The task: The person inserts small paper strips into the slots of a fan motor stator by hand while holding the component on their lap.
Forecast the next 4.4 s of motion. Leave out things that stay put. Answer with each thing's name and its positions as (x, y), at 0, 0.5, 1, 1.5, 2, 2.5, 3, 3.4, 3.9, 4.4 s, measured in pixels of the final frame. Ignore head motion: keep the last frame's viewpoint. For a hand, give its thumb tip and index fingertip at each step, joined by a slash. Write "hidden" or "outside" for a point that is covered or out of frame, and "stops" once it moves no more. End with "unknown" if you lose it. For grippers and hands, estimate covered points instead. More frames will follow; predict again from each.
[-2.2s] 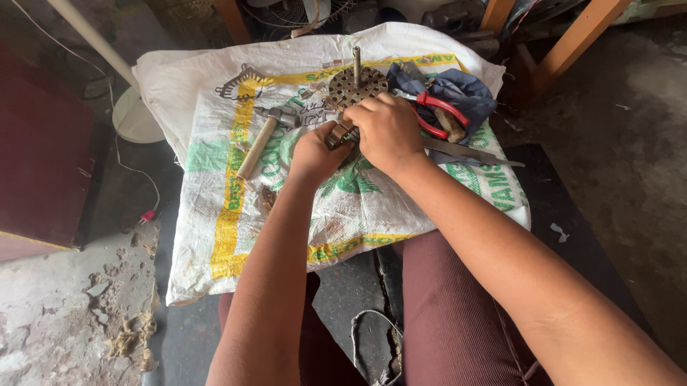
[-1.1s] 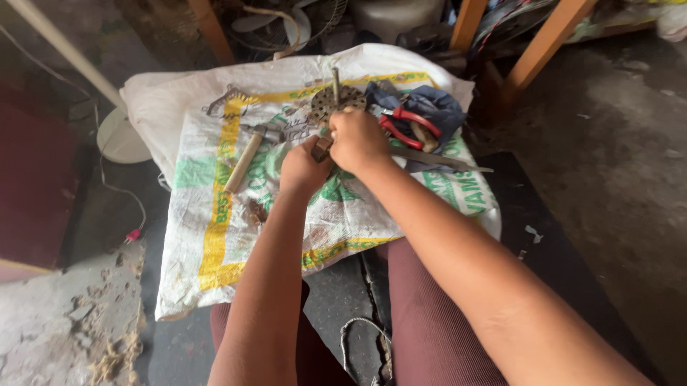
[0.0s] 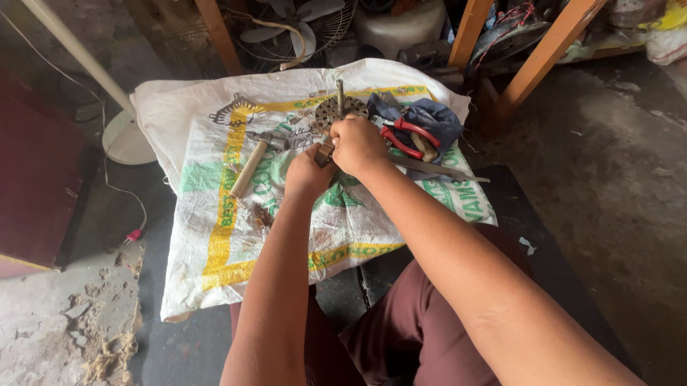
right hand: (338, 139)/(334, 138) (337, 139)/(335, 138) (328, 128)/(326, 129) (331, 125)/(329, 126) (327, 134)/(320, 138) (334, 129)/(326, 134) (339, 122)/(330, 123) (328, 132)/(319, 134) (329, 134)/(323, 138) (329, 143)/(319, 142)

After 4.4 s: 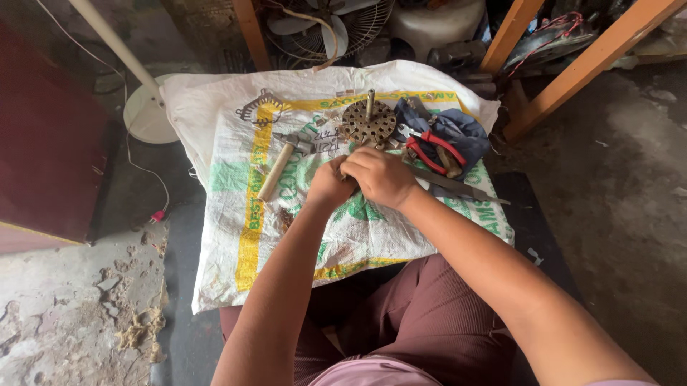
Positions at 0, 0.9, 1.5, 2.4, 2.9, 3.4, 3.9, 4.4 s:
right hand: (354, 166)/(345, 165) (361, 155)/(352, 155) (357, 154)/(346, 154) (356, 163)/(347, 161) (351, 156)/(343, 159) (362, 152)/(354, 154) (359, 149)/(353, 147) (360, 157)/(350, 159)

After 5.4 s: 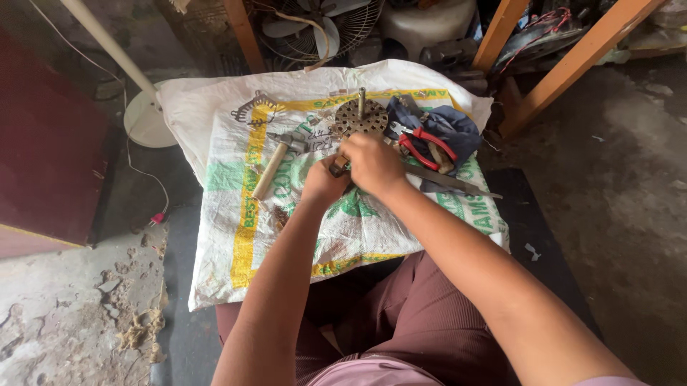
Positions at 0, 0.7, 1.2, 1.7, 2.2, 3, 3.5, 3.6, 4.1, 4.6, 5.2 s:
slotted metal fan motor stator: (339, 166) (339, 165) (338, 169) (341, 165) (345, 163) (339, 168) (337, 166) (342, 161) (352, 155) (358, 136) (355, 143)
left hand: (349, 172)/(343, 158) (348, 176)/(344, 162) (348, 172)/(344, 161) (348, 174)/(344, 162) (351, 176)/(346, 162) (351, 174)/(349, 162) (352, 171)/(351, 157) (352, 173)/(347, 160) (355, 181)/(346, 157) (375, 136)/(372, 135) (347, 156)/(337, 139)
right hand: (356, 152)/(348, 153) (354, 157)/(347, 159) (353, 157)/(343, 152) (355, 148)/(345, 148) (355, 148)/(347, 148) (350, 160)/(341, 164) (352, 162)/(345, 162) (362, 154)/(351, 156) (405, 151)/(401, 152) (413, 150)/(407, 149) (408, 154)/(402, 156)

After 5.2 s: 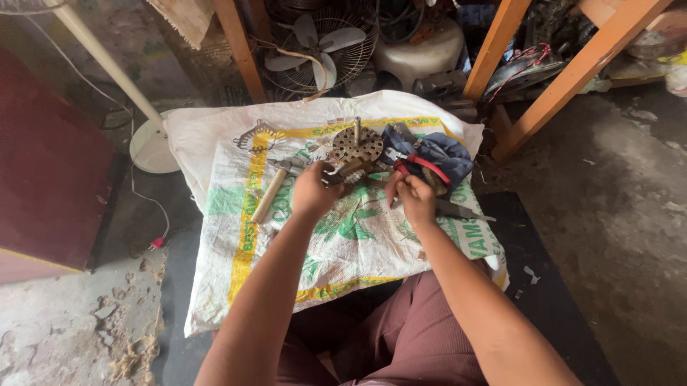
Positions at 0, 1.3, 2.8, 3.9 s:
slotted metal fan motor stator: (348, 174) (340, 187) stops
left hand: (341, 186)/(331, 170) (337, 199)/(329, 192) (352, 201)/(347, 195) (364, 196)/(357, 191)
right hand: (399, 183)/(394, 185) (354, 164)/(351, 164) (338, 181)/(336, 181) (344, 172)/(345, 173)

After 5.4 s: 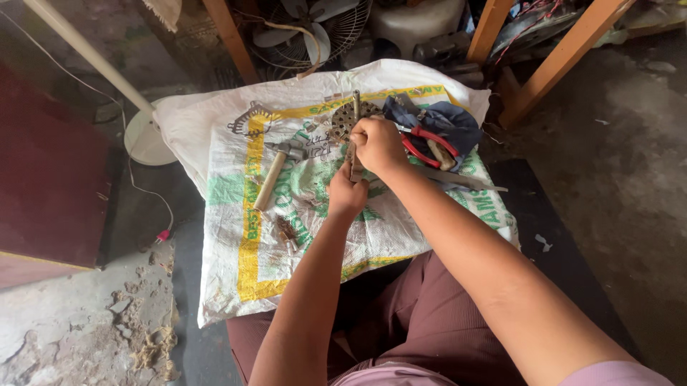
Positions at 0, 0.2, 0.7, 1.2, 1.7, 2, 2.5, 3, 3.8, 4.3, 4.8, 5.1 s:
slotted metal fan motor stator: (352, 161) (348, 171) (345, 164) (348, 161) (342, 161) (340, 170) (345, 151) (348, 160) (359, 156) (360, 155) (352, 168) (346, 171)
left hand: (361, 179)/(358, 164) (356, 174)/(360, 163) (353, 179)/(353, 170) (354, 181)/(356, 167) (354, 176)/(355, 167) (356, 174)/(358, 169) (362, 171)/(358, 159) (353, 139)/(352, 142) (359, 171)/(354, 159) (359, 167)/(351, 155) (362, 189)/(338, 160) (351, 202)/(321, 158)
right hand: (352, 133)/(354, 133) (347, 157)/(348, 158) (359, 150)/(358, 150) (354, 142)/(355, 143) (342, 141)/(342, 144) (348, 164)/(345, 165) (394, 158)/(396, 156) (390, 160)/(391, 158) stops

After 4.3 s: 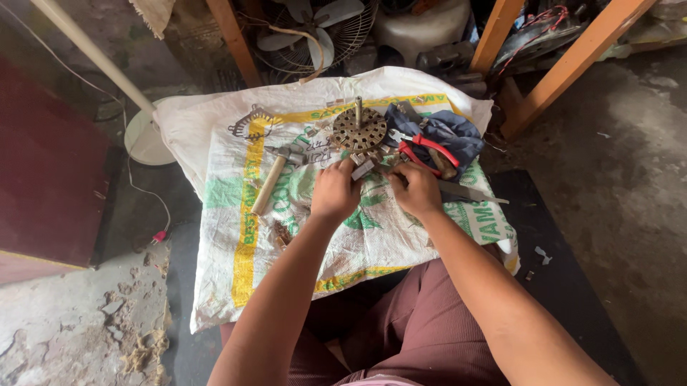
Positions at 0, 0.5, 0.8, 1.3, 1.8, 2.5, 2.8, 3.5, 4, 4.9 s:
slotted metal fan motor stator: (362, 169) (353, 182) (348, 185) stops
left hand: (360, 181)/(352, 170) (364, 204)/(339, 174) (352, 216)/(323, 172) (339, 200)/(330, 183) (324, 190)/(330, 181) (333, 202)/(331, 184) stops
right hand: (392, 176)/(391, 174) (391, 176)/(392, 175) (390, 175)/(392, 175) (385, 181)/(385, 176) (367, 195)/(354, 193) (366, 196)/(357, 194) (375, 186)/(366, 184) (371, 191)/(359, 194) (369, 195)/(360, 193) (371, 205)/(358, 202)

